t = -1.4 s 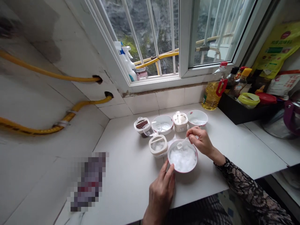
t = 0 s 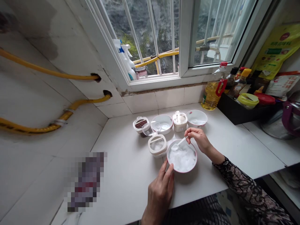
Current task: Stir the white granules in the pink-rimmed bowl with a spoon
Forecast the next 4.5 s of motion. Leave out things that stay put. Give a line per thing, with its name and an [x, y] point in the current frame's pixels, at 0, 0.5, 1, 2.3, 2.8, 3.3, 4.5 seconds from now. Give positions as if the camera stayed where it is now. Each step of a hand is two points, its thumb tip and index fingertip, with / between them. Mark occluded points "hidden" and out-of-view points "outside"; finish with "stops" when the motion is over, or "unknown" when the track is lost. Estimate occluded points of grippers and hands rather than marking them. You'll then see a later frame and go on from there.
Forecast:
small white plastic spoon: [180, 142] [180, 140] [165, 143] [180, 143] [180, 143] [169, 138] [183, 143]
right hand: [188, 134]/[186, 137] [187, 133]/[185, 134] [176, 143]/[169, 146] [188, 136]/[185, 137] [187, 136]/[185, 137] [179, 134]/[176, 135] [188, 136]/[186, 138]

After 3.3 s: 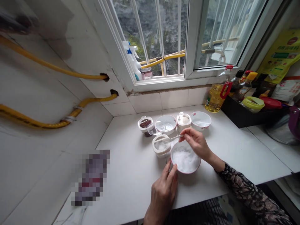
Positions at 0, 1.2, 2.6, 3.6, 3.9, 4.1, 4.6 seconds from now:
small white plastic spoon: [174, 138] [187, 144] [186, 145] [178, 140] [185, 142] [182, 144] [184, 145]
right hand: [183, 135]/[181, 136] [192, 137]/[190, 140] [193, 137]/[190, 139] [188, 138]/[185, 140] [191, 137]/[188, 140] [188, 141]/[185, 144] [191, 138]/[188, 140]

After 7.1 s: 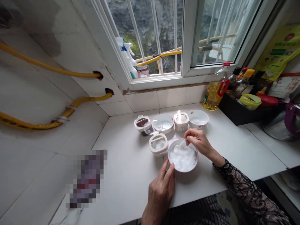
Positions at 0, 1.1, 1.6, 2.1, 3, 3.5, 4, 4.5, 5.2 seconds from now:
small white plastic spoon: [181, 143] [182, 142] [173, 136] [177, 138] [180, 144] [181, 144] [181, 144] [181, 143] [169, 140]
right hand: [188, 137]/[185, 141] [189, 135]/[187, 137] [182, 132]/[181, 133] [187, 135]/[184, 138] [187, 138]/[184, 142] [187, 137]/[185, 140] [188, 138]/[185, 140] [188, 137]/[185, 139] [181, 141]/[176, 143]

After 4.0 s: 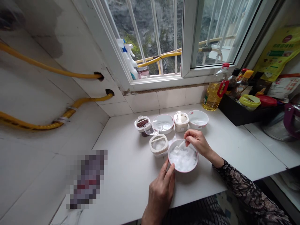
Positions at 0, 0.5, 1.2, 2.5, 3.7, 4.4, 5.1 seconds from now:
small white plastic spoon: [181, 144] [181, 144] [169, 141] [179, 145] [175, 139] [181, 143] [180, 145]
right hand: [188, 138]/[185, 141] [188, 138]/[185, 139] [181, 141]/[176, 143] [186, 140]/[183, 144] [185, 138]/[182, 141] [188, 138]/[184, 142] [186, 140]/[184, 144]

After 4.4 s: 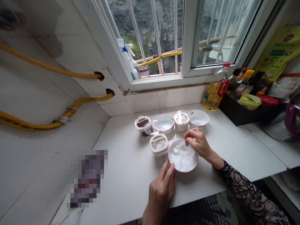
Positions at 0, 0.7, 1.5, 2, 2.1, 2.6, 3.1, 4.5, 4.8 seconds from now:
small white plastic spoon: [181, 143] [181, 144] [166, 143] [179, 143] stops
right hand: [188, 138]/[185, 142] [187, 139]/[184, 143] [178, 144]/[172, 146] [185, 140]/[182, 143] [184, 142]/[181, 146] [187, 138]/[185, 140] [188, 137]/[186, 138] [186, 138]/[184, 142] [186, 140]/[182, 143]

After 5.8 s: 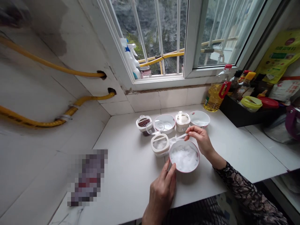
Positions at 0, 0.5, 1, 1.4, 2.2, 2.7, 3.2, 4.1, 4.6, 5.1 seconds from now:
small white plastic spoon: [180, 137] [178, 139] [180, 145] [182, 144] [181, 140] [175, 138] [185, 144] [182, 147] [181, 142] [174, 140]
right hand: [188, 132]/[187, 133] [188, 137]/[185, 140] [186, 140]/[183, 144] [189, 138]/[187, 139] [189, 134]/[187, 135] [185, 138]/[181, 140] [189, 139]/[186, 143] [188, 141]/[186, 143] [188, 135]/[186, 136] [186, 140]/[181, 143]

